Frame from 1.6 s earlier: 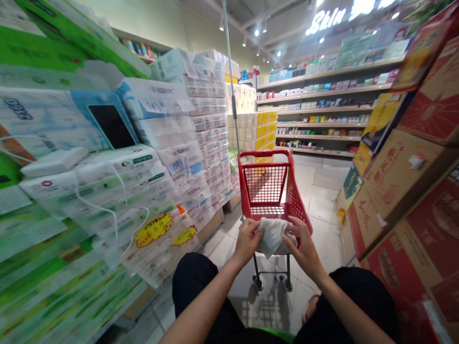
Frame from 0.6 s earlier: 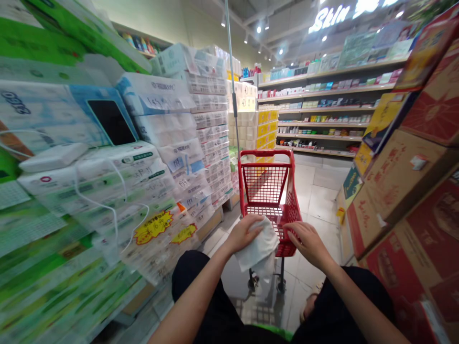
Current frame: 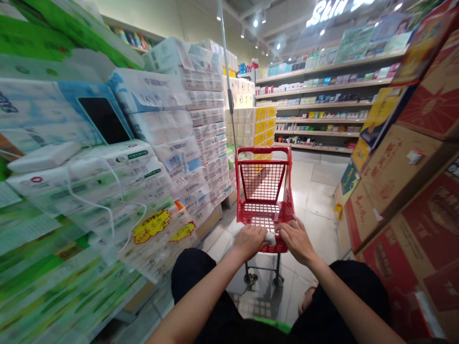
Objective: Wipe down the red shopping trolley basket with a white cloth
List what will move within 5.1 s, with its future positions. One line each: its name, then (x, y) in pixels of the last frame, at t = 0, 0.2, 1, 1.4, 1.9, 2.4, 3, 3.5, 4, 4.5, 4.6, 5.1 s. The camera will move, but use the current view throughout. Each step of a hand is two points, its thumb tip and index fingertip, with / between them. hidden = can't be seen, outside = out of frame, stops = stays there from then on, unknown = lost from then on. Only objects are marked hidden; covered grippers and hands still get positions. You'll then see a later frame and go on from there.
white cloth: (253, 234) (260, 238) (253, 225) (270, 241) (256, 226) (263, 224) (253, 219) (282, 243) (243, 229) (249, 236) (255, 234) (254, 233)
red shopping trolley: (264, 203) (261, 204) (268, 199) (269, 203) (257, 203) (257, 205) (258, 205) (262, 202) (257, 199) stops
left hand: (271, 244)/(266, 236) (284, 239)/(281, 234) (271, 233)/(269, 231) (274, 247)/(279, 244) (267, 231)/(266, 222) (270, 229)/(272, 220) (267, 218)/(263, 215) (298, 252)/(292, 243) (258, 227)/(257, 230) (269, 234)/(266, 229) (276, 235)/(273, 228) (261, 240)/(262, 231)
right hand: (281, 232)/(275, 232) (283, 230)/(274, 221) (276, 228)/(270, 218) (300, 236)/(289, 225) (281, 230)/(277, 227) (298, 229)/(297, 231) (295, 225)/(288, 213) (307, 220)/(299, 208) (289, 232)/(285, 227) (279, 235)/(278, 231) (280, 235)/(279, 231) (287, 233)/(281, 232)

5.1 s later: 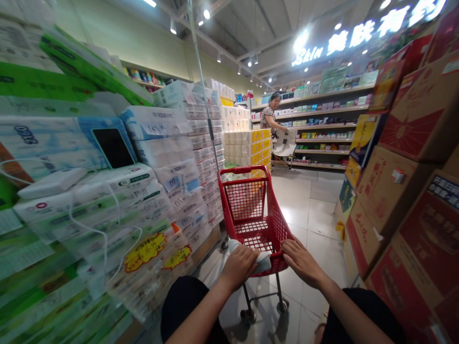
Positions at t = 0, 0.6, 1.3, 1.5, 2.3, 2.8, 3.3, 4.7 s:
white cloth: (251, 256) (254, 259) (267, 258) (265, 258) (259, 260) (252, 247) (270, 263) (267, 264)
left hand: (259, 264)/(260, 254) (261, 261)/(254, 258) (285, 258)/(279, 255) (277, 266)/(270, 259) (262, 263)/(261, 256) (255, 243)/(254, 246) (285, 279)/(276, 267) (280, 276)/(277, 265)
right hand: (284, 256)/(279, 255) (283, 254)/(280, 253) (287, 255)/(283, 250) (290, 253)/(287, 254) (295, 245)/(289, 247) (292, 241)/(289, 244) (293, 244)/(295, 249) (285, 251)/(288, 259)

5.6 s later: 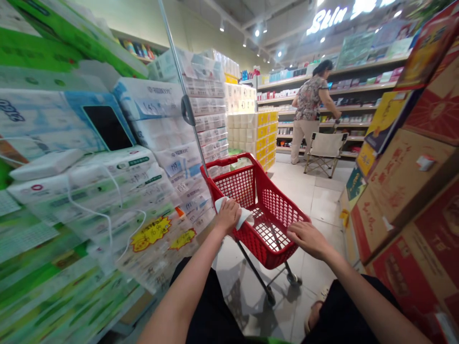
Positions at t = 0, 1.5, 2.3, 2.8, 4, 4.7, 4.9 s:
white cloth: (235, 212) (248, 205) (245, 212) (265, 221) (247, 213) (262, 219) (266, 218)
red shopping trolley: (256, 210) (256, 192) (250, 204) stops
left hand: (240, 210)/(241, 209) (254, 204)/(252, 203) (250, 212)/(249, 209) (275, 223)/(271, 215) (241, 219)/(249, 210) (265, 222)/(268, 213) (261, 225)/(269, 211)
right hand: (287, 233)/(287, 237) (278, 215)/(273, 216) (283, 215)/(277, 215) (279, 214)/(277, 219) (280, 212)/(280, 218) (278, 214)/(276, 217) (280, 211)/(275, 206)

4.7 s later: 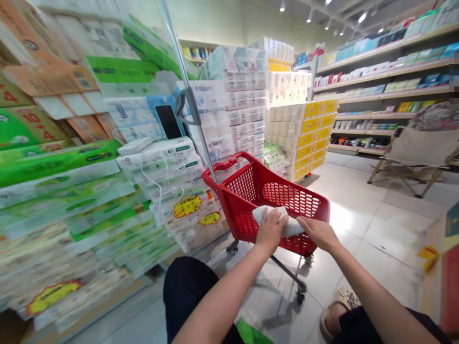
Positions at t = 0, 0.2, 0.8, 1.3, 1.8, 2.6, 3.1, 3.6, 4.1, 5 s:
white cloth: (278, 221) (282, 222) (241, 205) (271, 222) (293, 241) (308, 242) (321, 221) (302, 221) (280, 193) (309, 231)
red shopping trolley: (267, 204) (266, 203) (267, 204) (268, 206) (272, 206) (263, 215) (267, 212) (266, 216) (265, 216) (268, 214)
left hand: (280, 225)/(286, 217) (274, 226)/(286, 214) (235, 204)/(241, 196) (236, 205)/(242, 194) (237, 204)/(242, 191) (250, 222)/(254, 213) (253, 220)/(256, 215) (249, 222)/(254, 218) (248, 221)/(252, 218) (253, 213)/(255, 215)
right hand: (298, 220)/(297, 224) (300, 218)/(297, 212) (243, 206)/(248, 204) (274, 224)/(278, 222) (297, 246)/(300, 244) (320, 244)/(308, 232) (330, 228)/(323, 218) (303, 219)/(306, 218) (282, 194)/(283, 190) (316, 241)/(311, 237)

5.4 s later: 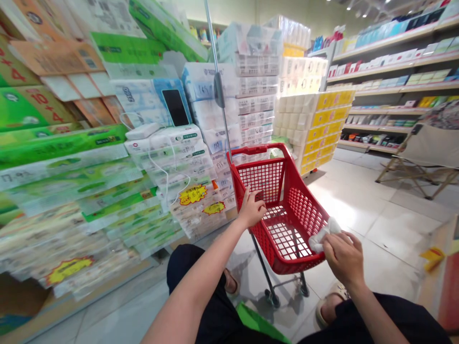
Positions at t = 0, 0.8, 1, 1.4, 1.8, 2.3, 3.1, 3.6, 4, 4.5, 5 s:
white cloth: (324, 236) (313, 232) (314, 227) (317, 232) (285, 250) (280, 245) (304, 244) (279, 246) (304, 241) (323, 218) (296, 229)
red shopping trolley: (277, 208) (278, 204) (279, 201) (281, 199) (277, 203) (278, 203) (277, 202) (277, 203) (276, 203) (277, 204) (273, 206)
left hand: (264, 208)/(265, 209) (279, 236)/(270, 233) (276, 231)/(269, 233) (278, 226)/(273, 230) (266, 226)/(265, 230) (264, 227)/(264, 230) (266, 229)/(264, 231) (260, 228)/(261, 230) (260, 231)/(260, 232) (257, 230)/(257, 233) (253, 231)/(253, 234)
right hand: (326, 244)/(324, 247) (300, 242)/(302, 246) (311, 239)/(308, 239) (299, 250)/(298, 233) (293, 249)/(289, 241) (270, 250)/(268, 240) (307, 247)/(304, 241) (265, 249)/(259, 240) (316, 245)/(305, 232) (342, 223)/(337, 214) (297, 216)/(290, 205)

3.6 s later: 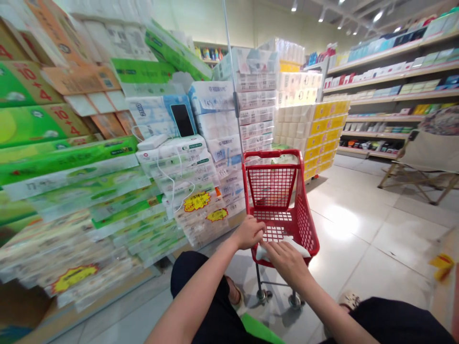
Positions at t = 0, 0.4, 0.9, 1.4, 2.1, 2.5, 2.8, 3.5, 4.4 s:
white cloth: (282, 249) (306, 244) (322, 221) (298, 233) (295, 242) (287, 245) (293, 217) (291, 251) (271, 223)
red shopping trolley: (278, 207) (277, 208) (278, 208) (275, 210) (272, 211) (267, 213) (272, 214) (270, 217) (272, 198)
left hand: (262, 232)/(264, 234) (263, 235)/(263, 236) (260, 234)/(260, 237) (256, 235)/(256, 238) (257, 234)/(256, 236) (248, 223)/(240, 204) (245, 226)/(242, 207) (241, 230)/(239, 208) (267, 229)/(263, 219)
right hand: (268, 253)/(262, 243) (317, 248)/(306, 235) (340, 225)/(335, 217) (298, 220)/(291, 209) (298, 235)/(294, 219) (291, 233)/(286, 217) (297, 206)/(291, 197) (289, 238)/(292, 247) (273, 220)/(271, 217)

